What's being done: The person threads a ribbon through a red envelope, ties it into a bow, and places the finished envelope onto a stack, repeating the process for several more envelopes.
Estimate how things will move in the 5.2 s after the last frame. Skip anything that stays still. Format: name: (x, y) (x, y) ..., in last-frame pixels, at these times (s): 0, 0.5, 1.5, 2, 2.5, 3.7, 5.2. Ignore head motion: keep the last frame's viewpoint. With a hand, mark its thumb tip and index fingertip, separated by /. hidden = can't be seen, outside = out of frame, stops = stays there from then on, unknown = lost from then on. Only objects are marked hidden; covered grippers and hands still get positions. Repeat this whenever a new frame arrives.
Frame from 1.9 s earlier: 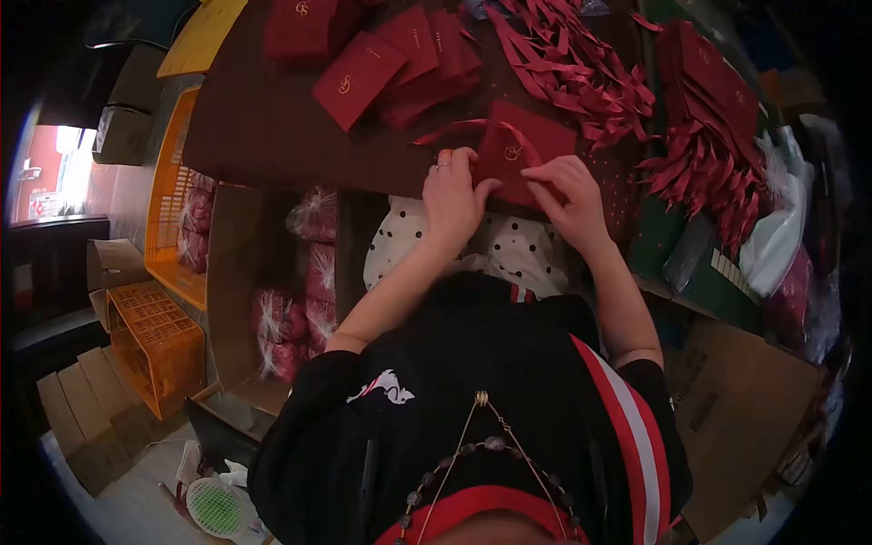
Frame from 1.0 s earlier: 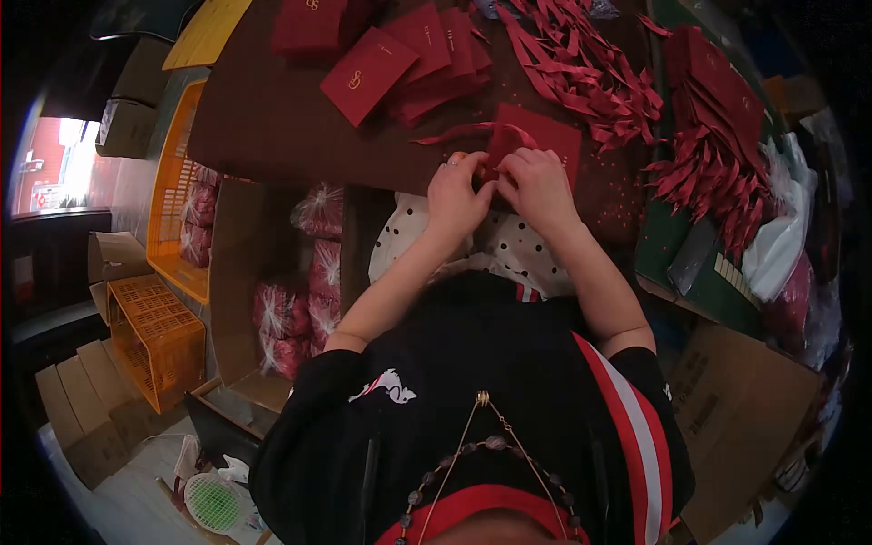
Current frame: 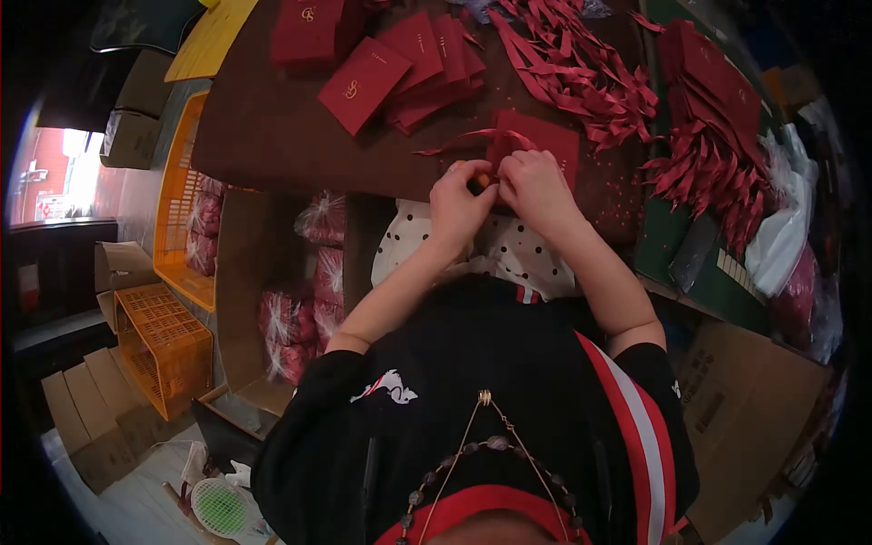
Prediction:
red paper gift envelope with gold logo: (534, 149) (535, 152) (538, 165) (541, 179) (518, 177) (520, 173) (526, 189)
red satin ribbon: (496, 134) (497, 135) (496, 161) (496, 151) hidden (481, 218) (481, 218)
red satin ribbon: hidden hidden hidden hidden (600, 130) (550, 124) (560, 124)
left hand: (495, 187)/(487, 167) (492, 192)/(490, 171) (414, 170)/(415, 165) (485, 201)/(506, 192) (498, 122)/(492, 103) (495, 182)/(474, 146) (486, 160)/(486, 150)
right hand: (504, 181)/(506, 175) (503, 185)/(509, 181) (516, 186)/(547, 135) (556, 194)/(554, 162) (601, 153)/(601, 146) (499, 157)/(497, 148) (501, 166)/(516, 147)

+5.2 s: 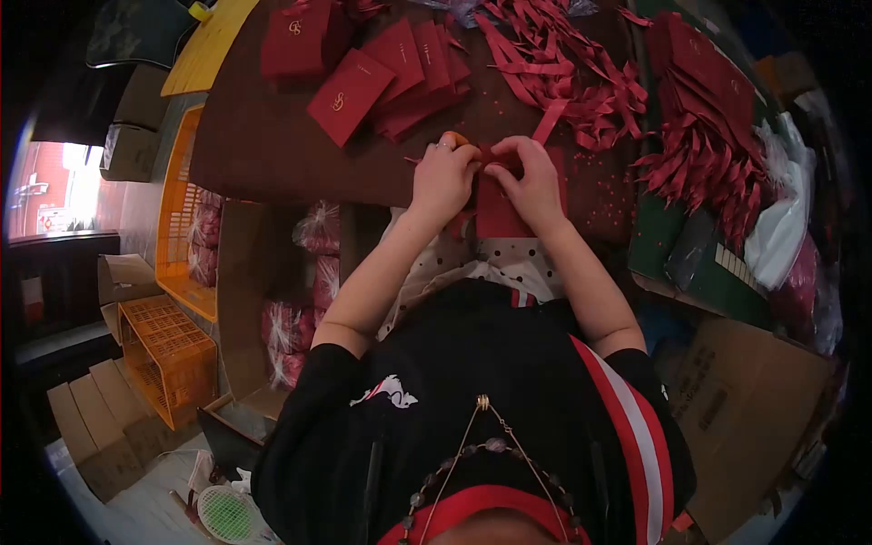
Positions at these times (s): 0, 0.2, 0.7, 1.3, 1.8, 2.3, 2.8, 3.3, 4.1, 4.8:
red paper gift envelope with gold logo: (515, 192) (513, 194) (516, 195) (510, 182) (508, 176) (508, 169) (511, 169) (510, 167) (518, 162) (496, 176)
red satin ribbon: (546, 125) (544, 125) (514, 138) (506, 139) (488, 139) (488, 146) (493, 146) (494, 148) (493, 144) (456, 166)
left hand: (475, 165)/(474, 155) (466, 172)/(464, 167) (471, 199)/(461, 165) (480, 196)/(476, 164) (481, 183)/(460, 171) (480, 203)/(460, 179) (478, 206)/(459, 176) (468, 197)/(464, 179) (476, 183)/(479, 169) (372, 210)/(373, 201)
right hand: (488, 170)/(503, 151) (494, 173)/(514, 143) (505, 159)/(535, 130) (549, 131)/(561, 120) (546, 131)/(529, 123) (491, 179)/(489, 171) (489, 183)/(491, 176) (481, 189)/(487, 186) (494, 187)/(496, 170) (505, 197)/(517, 162)

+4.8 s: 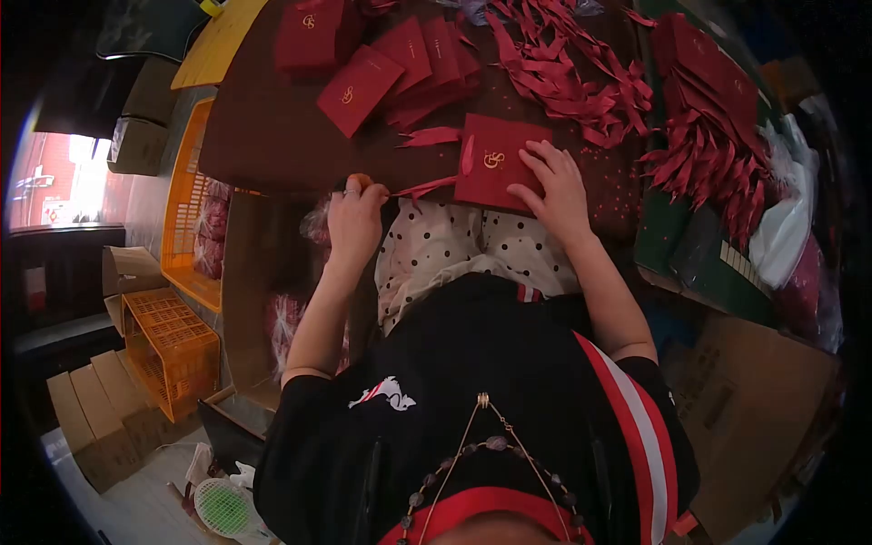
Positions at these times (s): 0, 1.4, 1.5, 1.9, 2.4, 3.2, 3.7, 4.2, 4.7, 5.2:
red paper gift envelope with gold logo: (504, 163) (464, 244) stops
red paper gift envelope with gold logo: (360, 90) (359, 130) (383, 154) (488, 174) (491, 171) (500, 186) (492, 180) (499, 182) stops
red satin ribbon: hidden (542, 122) (540, 147) (560, 180) (560, 182) (565, 136) (581, 184) (576, 184) (569, 177) (565, 175)
left hand: (381, 200)/(382, 191) (373, 165)/(372, 143) (396, 202)/(404, 181) (480, 230)/(498, 214) (471, 173)/(440, 145) (471, 184)/(448, 159) (467, 172)/(445, 148) (471, 173)/(451, 151) stops
right hand: (512, 189)/(525, 154) (545, 140)/(550, 136) (546, 163)/(550, 161) (573, 175)/(579, 174) (530, 127)/(543, 123) (565, 131)/(563, 124) (509, 157)/(523, 134) (486, 160)/(492, 153) (477, 160)/(481, 154) (480, 161)/(481, 153)

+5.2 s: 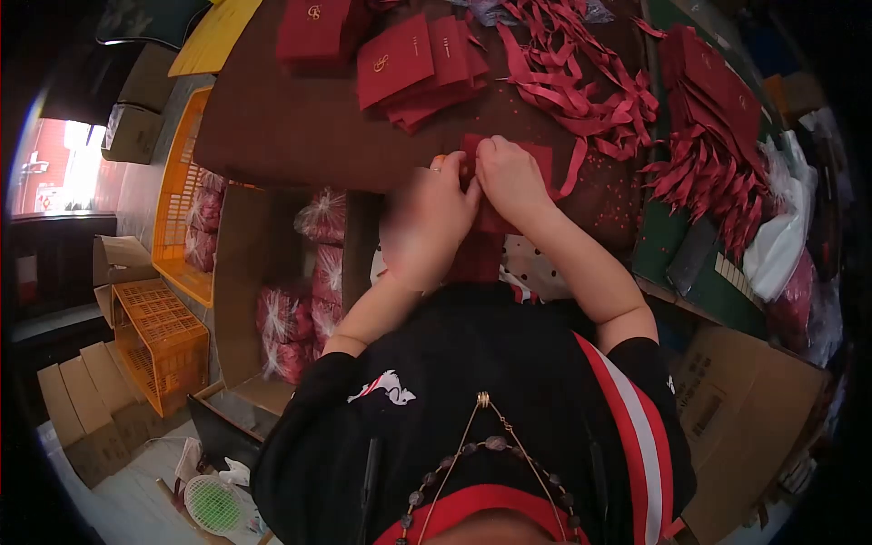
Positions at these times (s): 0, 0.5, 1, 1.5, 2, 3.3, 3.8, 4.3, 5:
red paper gift envelope with gold logo: (505, 188) (506, 187) (515, 189) (521, 185) (528, 183) (527, 174) (528, 174) (526, 174) (521, 167)
red satin ribbon: (570, 183) (574, 183) (581, 187) (507, 155) (517, 144) (516, 144) (520, 138) (515, 135) (500, 146)
left hand: (473, 180)/(463, 156) (466, 171)/(469, 150) (473, 159)/(474, 152) (462, 184)/(456, 151) (495, 205)/(490, 176) (492, 194)/(490, 169) (491, 194)/(490, 169) (491, 195)/(490, 168) (489, 192)/(468, 176)
right hand: (484, 165)/(486, 156) (487, 157)/(492, 155) (495, 166)/(498, 151) (502, 164)/(509, 144) (567, 109)/(571, 106) (552, 108)/(552, 103) (581, 100)/(592, 100) (554, 116)/(554, 102) (505, 181)/(504, 174)

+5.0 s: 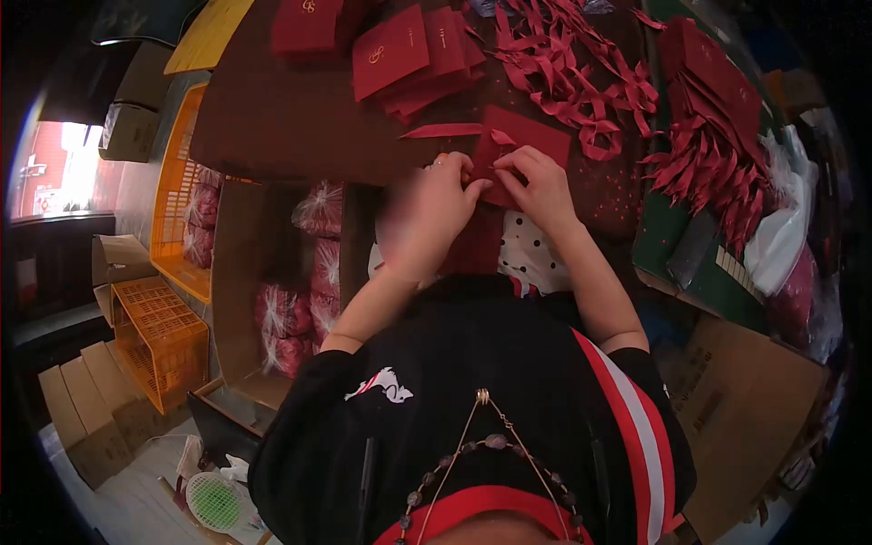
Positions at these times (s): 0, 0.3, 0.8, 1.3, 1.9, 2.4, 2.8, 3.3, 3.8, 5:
red paper gift envelope with gold logo: (519, 158) (517, 161) (519, 155) (522, 164) (525, 163) (521, 179) (485, 165) (481, 174) (493, 164) (513, 171)
red satin ribbon: (497, 136) (496, 137) (495, 133) (500, 139) (490, 153) (471, 178) (455, 198) (403, 145) (409, 136) hidden
red satin ribbon: hidden hidden hidden hidden hidden (593, 142) (573, 183) (610, 148) (591, 154) (589, 150)
left hand: (487, 183)/(466, 167) (477, 190)/(466, 168) (479, 184)/(472, 163) (470, 179)/(474, 166) (406, 172)/(402, 161) (466, 182)/(479, 169) (452, 124)/(447, 113) (467, 186)/(437, 156) (473, 167)/(442, 139) (475, 163)/(477, 142)
right hand: (503, 172)/(501, 164) (498, 174)/(500, 168) (487, 178)/(489, 170) (490, 182)/(498, 177) (499, 187)/(515, 155) (588, 153)/(594, 144) (603, 192)/(596, 182) (551, 191)/(554, 174) (509, 155)/(510, 146) (497, 148)/(506, 144)

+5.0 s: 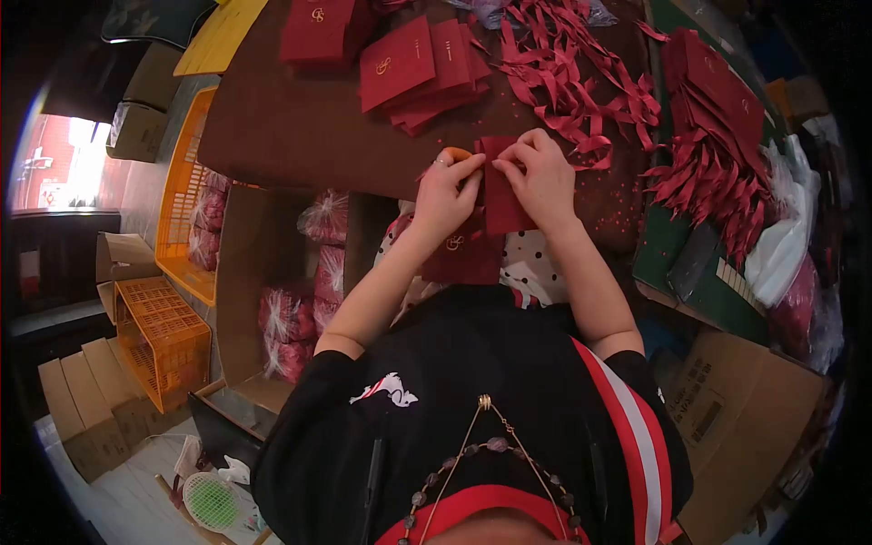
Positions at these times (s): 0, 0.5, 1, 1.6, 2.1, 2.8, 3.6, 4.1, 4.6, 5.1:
red paper gift envelope with gold logo: (515, 184) (516, 188) (523, 189) (523, 169) (523, 166) (522, 167) (521, 165) (528, 170) (528, 174) (539, 173)
red satin ribbon: (590, 163) (588, 169) (512, 166) (546, 155) (507, 146) (503, 149) (503, 145) (503, 148) (502, 151) (509, 162)
left hand: (478, 176)/(481, 155) (471, 163)/(472, 151) (493, 210)/(491, 186) (484, 186)/(464, 157) (491, 203)/(472, 155) (483, 193)/(472, 170) (473, 194)/(477, 175) (484, 192)/(486, 176) (483, 195)/(486, 177) (420, 175)/(416, 169)
right hand: (501, 161)/(509, 157) (504, 174)/(510, 153) (514, 169)/(523, 147) (594, 152)/(596, 141) (497, 181)/(500, 174) (495, 178)/(502, 178) (490, 186)/(496, 181) (503, 185)/(510, 176) (512, 198)/(516, 175) (512, 200)/(532, 174)

